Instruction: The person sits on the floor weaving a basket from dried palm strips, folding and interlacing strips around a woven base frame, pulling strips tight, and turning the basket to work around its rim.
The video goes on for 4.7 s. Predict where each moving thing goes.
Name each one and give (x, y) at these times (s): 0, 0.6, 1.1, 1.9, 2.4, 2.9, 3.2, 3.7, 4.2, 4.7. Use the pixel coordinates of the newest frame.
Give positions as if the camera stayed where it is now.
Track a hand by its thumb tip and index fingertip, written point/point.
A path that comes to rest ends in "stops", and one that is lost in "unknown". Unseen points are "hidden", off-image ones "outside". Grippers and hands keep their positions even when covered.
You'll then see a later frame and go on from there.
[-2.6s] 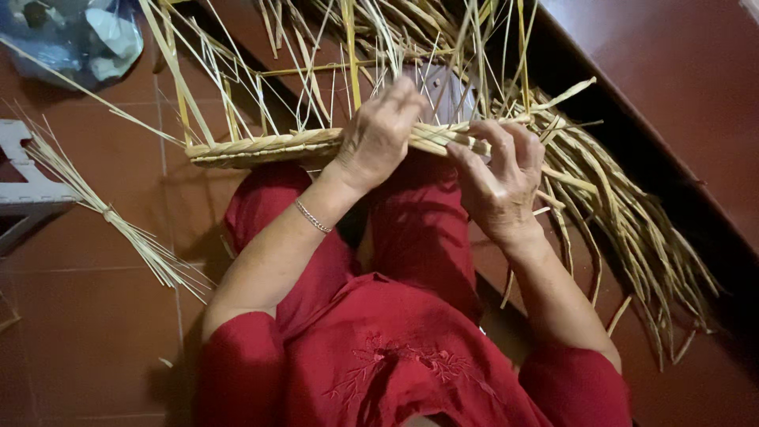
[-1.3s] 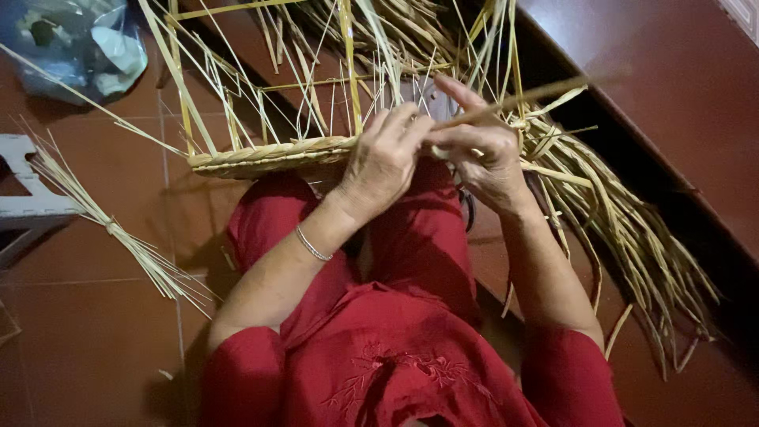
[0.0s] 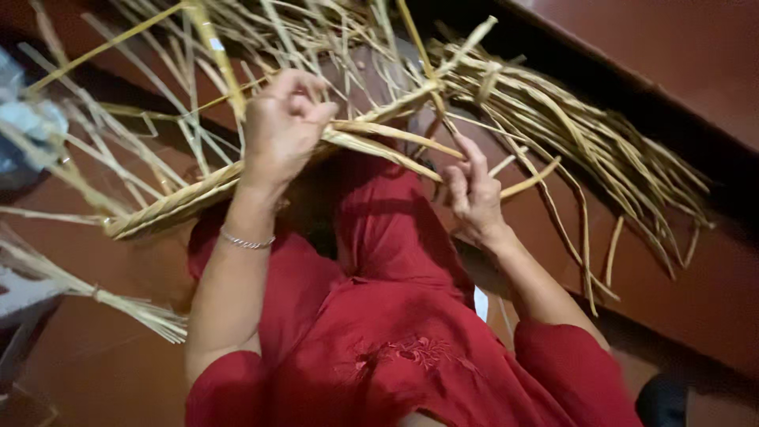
partly woven basket: (255, 136) (259, 134) (252, 134) (251, 121) (256, 117) (255, 115) (250, 113) (246, 115) (245, 107) (243, 101)
dried palm strip: hidden hidden (565, 137) (450, 130) (469, 93) (481, 103) (465, 85) (515, 104) outside outside
left hand: (327, 102)/(322, 89) (316, 113)/(310, 100) (315, 114)/(310, 103) (325, 121)/(319, 121) (329, 136)/(327, 134) (325, 91)/(308, 60) (323, 90)/(318, 64) (331, 127)/(339, 101) (319, 99)/(307, 75) (337, 94)/(340, 88)
right hand: (451, 169)/(462, 138) (483, 118)/(495, 109) (509, 102)/(517, 99) (383, 137)/(395, 133) (343, 112)/(367, 114) (358, 125)/(360, 107) (367, 124)/(354, 113) (375, 101)/(377, 94) (358, 95)/(342, 60) (355, 108)/(342, 94)

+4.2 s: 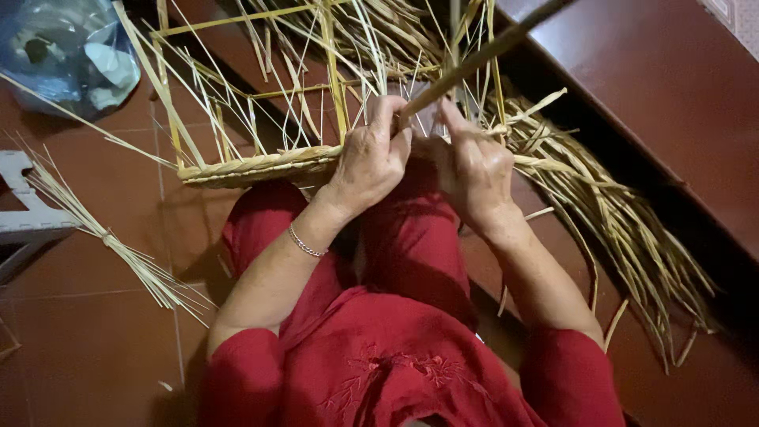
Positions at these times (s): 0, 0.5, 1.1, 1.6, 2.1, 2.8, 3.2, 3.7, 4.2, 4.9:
dried palm strip: (486, 53) (535, 53) (591, 108) (563, 163) (556, 150) (560, 134) (578, 190) (577, 189) (591, 189) (617, 181)
left hand: (403, 131)/(402, 108) (419, 131)/(425, 127) (419, 144)/(409, 143) (420, 115)/(411, 90) (433, 123)/(429, 123) (427, 130)/(425, 123) (427, 124)/(413, 107) (433, 148)/(441, 129) (436, 140)/(432, 134) (444, 142)/(437, 136)
right hand: (443, 138)/(442, 105) (437, 147)/(432, 133) (445, 120)/(460, 130) (467, 159)/(482, 144) (487, 193)/(492, 169) (473, 154)/(478, 150) (444, 131)/(448, 121) (441, 163)/(433, 148) (453, 123)/(451, 112) (477, 149)/(483, 124)

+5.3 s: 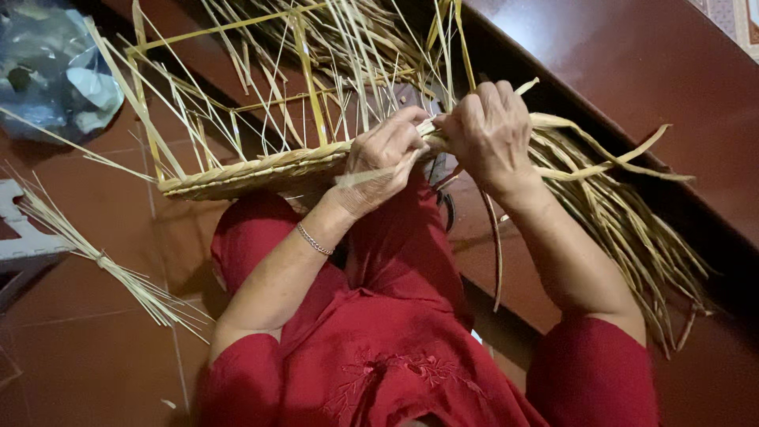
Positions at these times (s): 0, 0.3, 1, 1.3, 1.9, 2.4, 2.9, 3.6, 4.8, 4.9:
partly woven basket: (320, 123) (320, 129) (315, 131) (313, 135) (313, 130) (311, 134) (310, 135) (308, 135) (308, 141) (310, 143)
dried palm strip: (575, 176) (569, 185) (566, 197) (610, 157) (406, 54) (559, 91) (578, 125) hidden hidden hidden
left hand: (422, 144)/(418, 140) (431, 121)/(421, 121) (426, 125)/(434, 125) (422, 146)/(440, 132) (417, 117)/(412, 113) (443, 138)/(444, 129) (434, 143)/(428, 139) (443, 128)/(426, 115) (443, 128)/(442, 128) (444, 140)/(451, 136)
right hand: (442, 115)/(468, 119) (452, 147)/(470, 149) (466, 167)/(474, 163) (488, 146)/(487, 141) (453, 120)/(452, 102) (470, 115)/(474, 104) (455, 125)/(483, 130) (456, 172)/(478, 158) (471, 177)/(481, 176) (481, 165)/(491, 163)

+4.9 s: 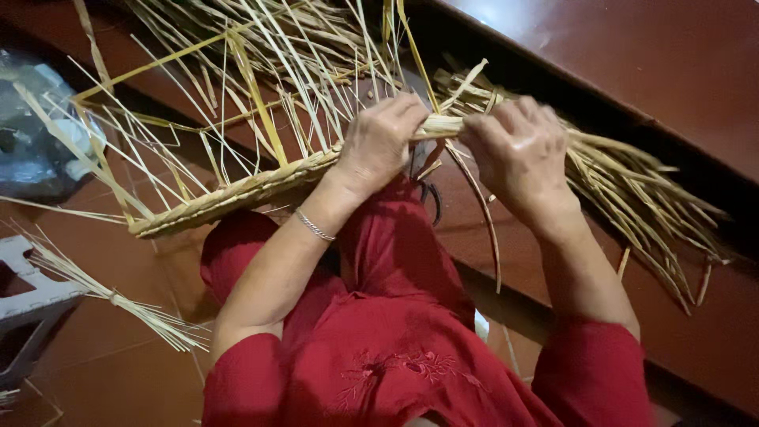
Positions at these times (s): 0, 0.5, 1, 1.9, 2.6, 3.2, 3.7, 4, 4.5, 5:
partly woven basket: (276, 142) (276, 141) (274, 144) (272, 141) (276, 147) (280, 146) (282, 138) (291, 128) (282, 121) (274, 128)
left hand: (418, 114)/(425, 109) (412, 94)/(408, 73) (413, 104)/(416, 100) (412, 134)/(423, 110) (387, 148)/(386, 134) (405, 148)/(405, 126) (308, 181)/(307, 169) (287, 167)/(283, 153) (335, 152)/(335, 120) (403, 133)/(408, 119)
right hand: (460, 133)/(470, 129) (456, 77)/(456, 70) (427, 73)/(415, 57) (460, 87)/(452, 89) (480, 83)/(471, 83) (505, 62)/(490, 73) (553, 73)/(549, 75) (569, 68)/(558, 74) (459, 80)/(477, 44) (471, 88)/(470, 80)

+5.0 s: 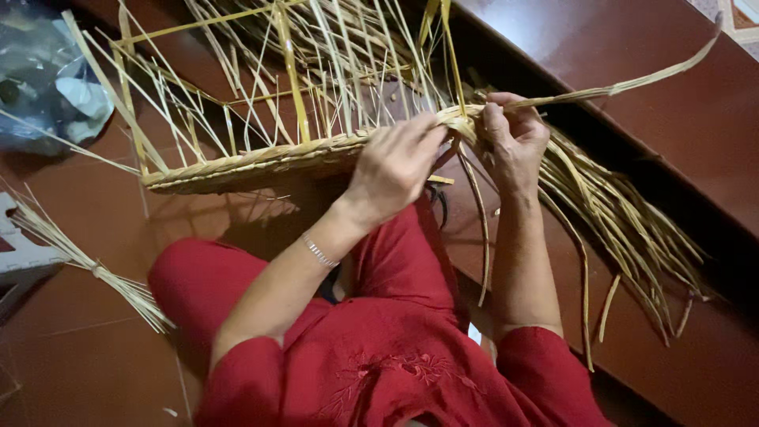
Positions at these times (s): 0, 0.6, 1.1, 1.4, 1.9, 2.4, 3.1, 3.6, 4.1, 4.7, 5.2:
partly woven basket: (301, 121) (298, 129) (296, 131) (295, 130) (297, 131) (254, 138) (198, 197) (198, 265) (189, 284) (162, 302) (188, 276)
left hand: (427, 142)/(435, 129) (460, 111)/(446, 121) (457, 115)/(444, 124) (450, 115)/(440, 129) (461, 111)/(438, 123) (419, 109)/(402, 119) (144, 254)/(159, 261) (177, 319)/(188, 311) (168, 348)/(153, 349) (194, 344)/(179, 330) (203, 328)/(194, 321)
right hand: (493, 108)/(492, 101) (490, 133)/(485, 134) (462, 167)/(494, 164) (459, 160)/(463, 153) (476, 119)/(477, 117) (444, 133)/(443, 124) (240, 248)/(216, 237) (237, 284)/(222, 287) (226, 285)/(217, 278) (185, 320)/(149, 336) (213, 289)/(205, 281)

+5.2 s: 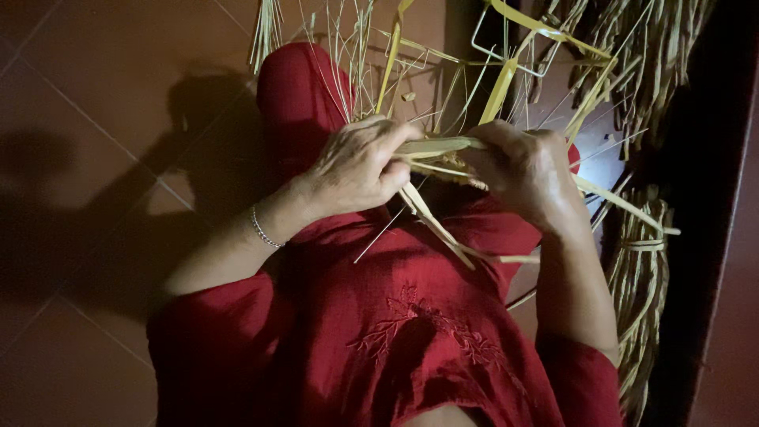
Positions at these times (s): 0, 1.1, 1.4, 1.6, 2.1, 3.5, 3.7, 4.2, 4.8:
partly woven basket: (463, 119) (465, 137) (468, 138) (470, 134) (474, 133) (486, 137) (483, 138) (492, 122) (494, 119)
left hand: (404, 158)/(406, 147) (413, 135)/(408, 138) (416, 128)/(422, 112) (421, 123)/(426, 106) (405, 145)/(424, 144) (417, 162)/(414, 154) (413, 151)/(396, 150) (432, 146)/(427, 134) (428, 151)/(429, 138)
right hand: (466, 150)/(470, 137) (422, 200)/(439, 182) (425, 201)/(427, 181) (436, 201)/(436, 186) (452, 216)/(451, 211) (442, 186)/(440, 174) (432, 201)/(427, 189) (467, 163)/(471, 154) (464, 140)/(464, 139)

